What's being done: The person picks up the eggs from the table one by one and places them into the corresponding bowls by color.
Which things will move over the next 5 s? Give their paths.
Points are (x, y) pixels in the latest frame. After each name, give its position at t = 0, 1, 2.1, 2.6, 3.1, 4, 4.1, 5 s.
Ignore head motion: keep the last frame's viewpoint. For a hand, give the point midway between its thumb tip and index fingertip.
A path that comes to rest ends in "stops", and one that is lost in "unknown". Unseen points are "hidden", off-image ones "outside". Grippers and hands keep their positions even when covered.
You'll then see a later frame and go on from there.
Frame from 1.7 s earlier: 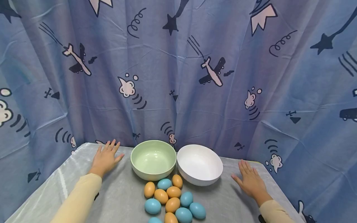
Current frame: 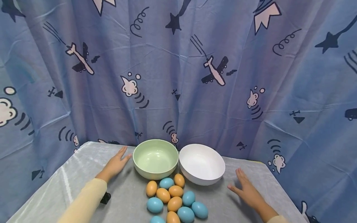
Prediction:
right hand: (237, 177) (232, 182) (220, 189) (218, 192) (213, 196) (206, 201) (206, 202) (205, 206)

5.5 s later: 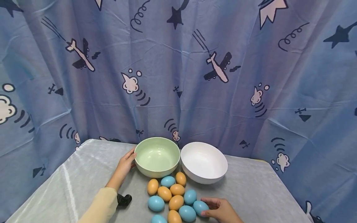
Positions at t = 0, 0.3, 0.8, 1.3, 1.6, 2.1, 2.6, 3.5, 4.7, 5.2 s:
blue egg: (201, 208) (201, 208) (201, 208) (202, 203) (202, 200) (204, 191) (203, 184) (203, 175) (202, 160) (198, 156)
right hand: (206, 206) (206, 205) (207, 205) (207, 200) (208, 197) (211, 189) (210, 180) (210, 173) (209, 157) (205, 153)

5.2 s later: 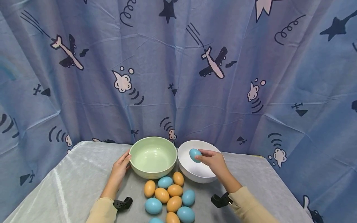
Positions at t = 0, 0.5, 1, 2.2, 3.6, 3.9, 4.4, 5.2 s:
blue egg: (195, 155) (194, 155) (192, 156) (190, 162) (191, 167) (196, 165) stops
right hand: (202, 152) (200, 152) (199, 153) (197, 159) (197, 159) (198, 155) (198, 157) (200, 176)

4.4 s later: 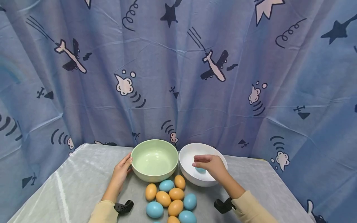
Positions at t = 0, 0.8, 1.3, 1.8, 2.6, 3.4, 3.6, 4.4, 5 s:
blue egg: (187, 217) (187, 217) (187, 217) (187, 217) (187, 218) (189, 216) (190, 211) (194, 188) (195, 175)
right hand: (200, 160) (201, 179) (198, 192) (197, 205) (194, 214) (196, 213) (196, 208) (200, 185) (202, 172)

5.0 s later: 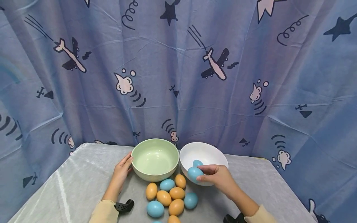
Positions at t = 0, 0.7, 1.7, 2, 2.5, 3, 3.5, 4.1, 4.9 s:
blue egg: (196, 174) (198, 161) (203, 153) (203, 155) (202, 158) (202, 160) stops
right hand: (202, 171) (205, 158) (210, 151) (210, 153) (210, 156) (209, 158) (208, 160) (209, 155) (201, 164)

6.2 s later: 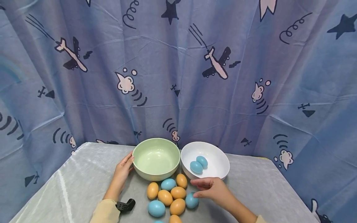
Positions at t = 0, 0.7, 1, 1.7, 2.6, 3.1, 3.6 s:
right hand: (198, 188) (196, 193) (197, 195) (196, 196) (198, 199) (198, 200) (200, 196)

